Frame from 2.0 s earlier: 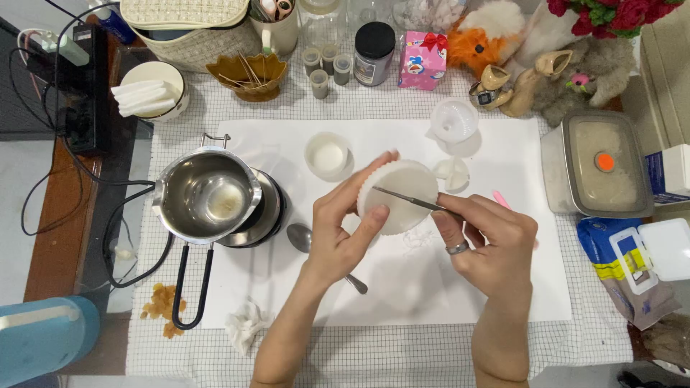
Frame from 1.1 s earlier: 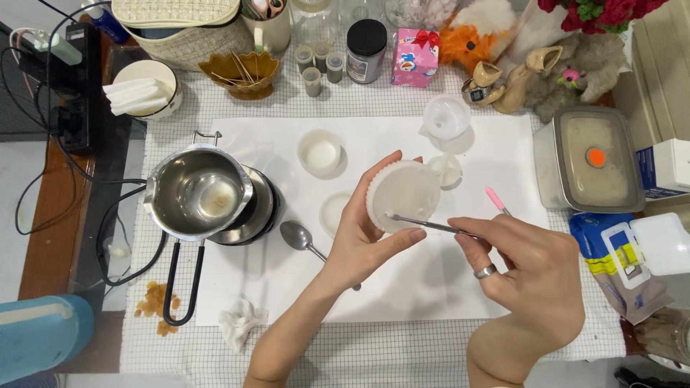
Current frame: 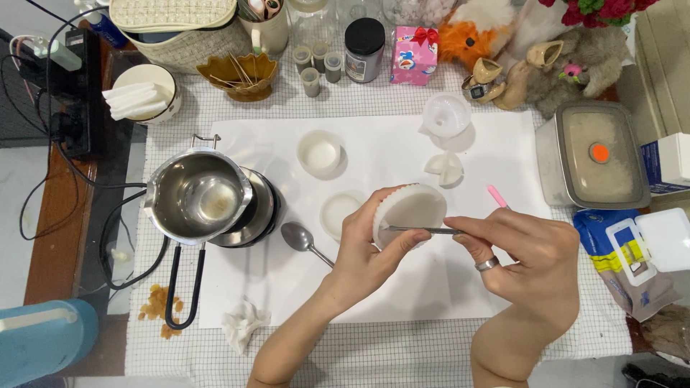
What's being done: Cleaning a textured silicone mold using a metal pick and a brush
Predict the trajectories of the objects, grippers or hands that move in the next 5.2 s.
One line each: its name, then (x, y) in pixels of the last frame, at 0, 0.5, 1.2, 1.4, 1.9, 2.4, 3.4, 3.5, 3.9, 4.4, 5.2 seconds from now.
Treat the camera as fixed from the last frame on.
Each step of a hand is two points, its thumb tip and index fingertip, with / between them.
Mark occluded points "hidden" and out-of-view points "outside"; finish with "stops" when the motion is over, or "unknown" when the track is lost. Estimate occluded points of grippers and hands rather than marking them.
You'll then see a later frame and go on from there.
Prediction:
round white ridged silicone mold: (410, 214) (374, 203) (381, 201) (374, 199) (353, 198) (373, 201) (398, 210) (407, 211) (385, 216) (355, 214) (344, 212)
double-ended metal pick: (440, 231) (419, 219) (416, 222) (409, 218) (395, 218) (408, 224) (425, 226) (429, 230) (416, 233) (395, 228) (375, 231)
left hand: (426, 231)/(414, 194) (397, 211)/(373, 182) (396, 215)/(384, 183) (386, 213)/(371, 188) (375, 208)/(344, 174) (394, 217)/(367, 175) (403, 224)/(385, 189) (409, 226)/(387, 162) (388, 228)/(370, 190) (368, 223)/(342, 188) (350, 222)/(330, 187)
right hand: (461, 224)/(451, 221) (430, 221)/(429, 229) (424, 220)/(425, 228) (416, 215)/(417, 227) (400, 217)/(402, 231) (411, 220)/(416, 232) (440, 225)/(445, 233) (441, 230)/(446, 236) (430, 230)/(430, 239) (402, 225)/(405, 236) (387, 229)/(389, 238)

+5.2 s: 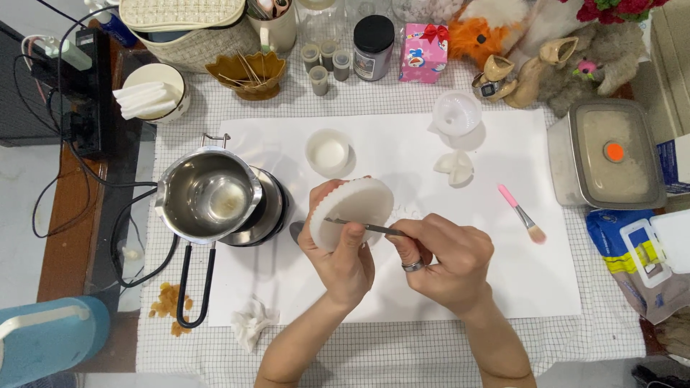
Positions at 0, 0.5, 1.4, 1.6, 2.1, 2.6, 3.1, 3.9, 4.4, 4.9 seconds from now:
round white ridged silicone mold: (351, 211) (316, 214) (337, 199) (338, 197) (358, 209) (395, 210) (424, 229) (428, 232) (384, 277) (432, 262)
double-ended metal pick: (383, 230) (362, 222) (354, 245) (382, 223) (376, 232) (441, 241) (461, 251) (458, 242) (512, 236) (490, 243)
left hand: (358, 221)/(338, 185) (331, 210)/(296, 193) (365, 197)/(337, 165) (355, 210)/(329, 158) (304, 193)/(363, 167) (373, 216)/(406, 191) (409, 233)/(439, 214) (407, 239)/(441, 216) (402, 248)/(416, 248) (442, 236)/(439, 262)
right hand: (395, 228)/(397, 237) (371, 226)/(367, 236) (370, 249)/(372, 252) (388, 233)/(393, 237) (389, 240)/(396, 253) (459, 249)/(457, 241) (487, 258)/(470, 248) (486, 249)/(465, 236) (539, 244)/(530, 244) (531, 264)/(502, 251)

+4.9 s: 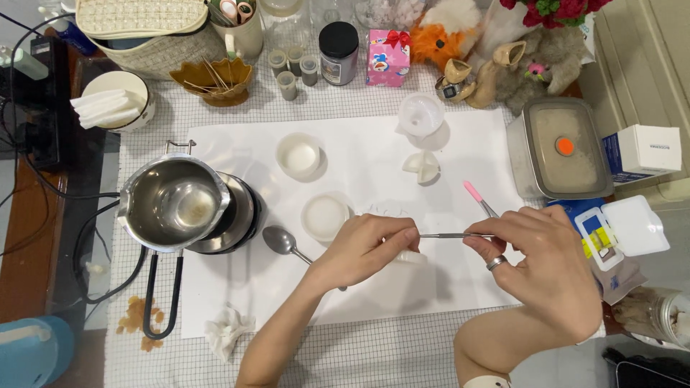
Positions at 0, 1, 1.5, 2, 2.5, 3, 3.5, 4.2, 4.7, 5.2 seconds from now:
round white ridged silicone mold: (403, 257) (410, 249) (410, 228) (380, 244) (354, 207) (350, 201) (359, 204) (372, 216) (376, 223) (377, 229)
double-ended metal pick: (457, 235) (498, 203) (534, 192) (521, 224) (440, 279) (478, 220) (404, 213) (426, 211) (418, 214) (416, 219)
left hand: (411, 230)/(410, 256) (413, 221)/(428, 221) (386, 198)/(430, 187) (380, 234)/(401, 175) (381, 263)/(347, 151) (397, 235)/(352, 158) (402, 237)/(338, 154) (406, 262)/(349, 160) (417, 256)/(358, 184) (416, 268)/(365, 185)
right hand: (495, 252)/(469, 242) (523, 217)/(512, 206) (535, 192)/(539, 177) (542, 261)/(529, 220) (432, 294)/(420, 254) (464, 234)/(476, 214) (412, 217)/(406, 208) (449, 223)/(437, 216) (436, 223)/(428, 219) (435, 226)/(426, 224)

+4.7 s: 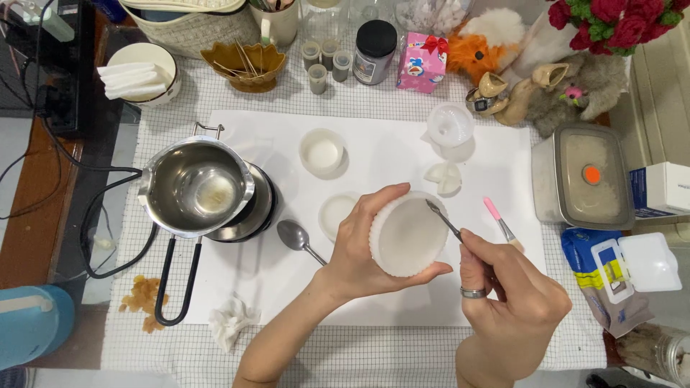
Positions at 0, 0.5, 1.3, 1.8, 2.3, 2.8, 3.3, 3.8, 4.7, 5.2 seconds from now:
round white ridged silicone mold: (410, 235) (411, 241) (406, 251) (404, 263) (410, 257) (409, 250) (410, 255) (405, 246) (404, 244) (394, 245)
double-ended metal pick: (455, 231) (452, 235) (449, 241) (449, 250) (464, 262) (456, 244) (437, 251) (439, 253) (420, 251) (445, 240)
left hand: (447, 273)/(398, 192) (446, 286)/(405, 195) (435, 304)/(411, 201) (423, 321)/(421, 215) (439, 308)/(421, 211) (442, 299)/(417, 202) (437, 305)/(422, 209) (433, 302)/(414, 199) (427, 301)/(417, 201) (423, 311)/(402, 195)
right hand: (472, 242)/(466, 237) (471, 245)/(463, 242) (468, 249)/(462, 249) (465, 254)/(462, 258) (481, 262)/(475, 263) (473, 252)/(469, 251) (460, 257)/(449, 258) (469, 258)/(452, 257) (441, 257)/(430, 254) (463, 243)/(455, 243)

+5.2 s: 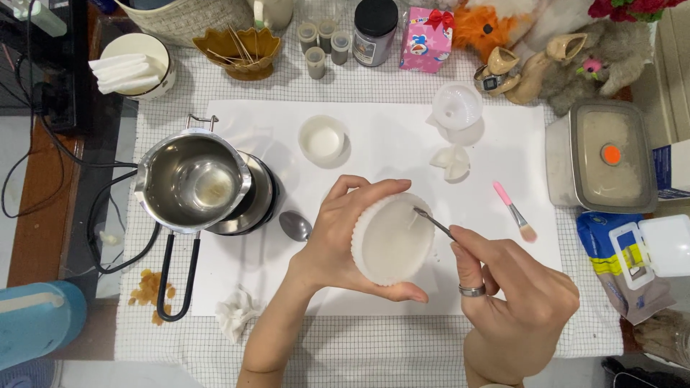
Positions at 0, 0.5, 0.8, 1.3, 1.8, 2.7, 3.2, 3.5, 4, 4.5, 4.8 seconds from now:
round white ridged silicone mold: (392, 239) (388, 241) (386, 246) (400, 242) (400, 238) (405, 224) (404, 221) (409, 224) stops
double-ended metal pick: (446, 232) (438, 227) (438, 231) (448, 241) (444, 227) (433, 222) (447, 224) (443, 222) (443, 218) (434, 229) (430, 230)
left hand: (424, 307)/(399, 186) (417, 303)/(399, 189) (410, 311)/(402, 194) (432, 302)/(406, 190) (438, 293)/(401, 193) (443, 236)/(397, 188) (448, 255)/(396, 180) (448, 246)/(405, 185) (450, 242)/(409, 186) (446, 243)/(409, 190) (443, 248)/(407, 190)
right hand: (465, 235)/(457, 235) (458, 229)/(448, 229) (456, 233)/(448, 231) (463, 252)/(462, 242) (459, 231)/(456, 233) (467, 235)/(443, 229) (461, 225)/(456, 224) (448, 220)/(453, 227) (448, 216)/(453, 225) (440, 224)/(443, 235) (432, 226)/(438, 237)

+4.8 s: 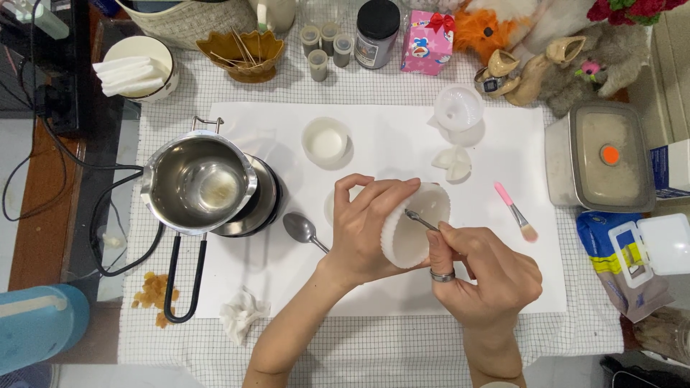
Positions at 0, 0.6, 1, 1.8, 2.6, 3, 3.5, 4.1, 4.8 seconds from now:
double-ended metal pick: (434, 228) (434, 232) (430, 244) (445, 241) (439, 223) (436, 224) (431, 232) (427, 243) (452, 224)
left hand: (447, 246)/(412, 188) (452, 252)/(414, 191) (446, 264)/(415, 193) (444, 274)/(413, 179) (449, 262)/(424, 183) (445, 258)/(421, 182) (444, 252)/(421, 183) (442, 255)/(421, 185) (433, 302)/(435, 194)
right hand: (437, 224)/(443, 235) (438, 229)/(444, 232) (433, 242)/(438, 244) (455, 231)/(456, 240) (446, 217)/(451, 230) (441, 220)/(446, 226) (435, 227)/(441, 231) (432, 239)/(438, 243) (460, 219)/(462, 228)

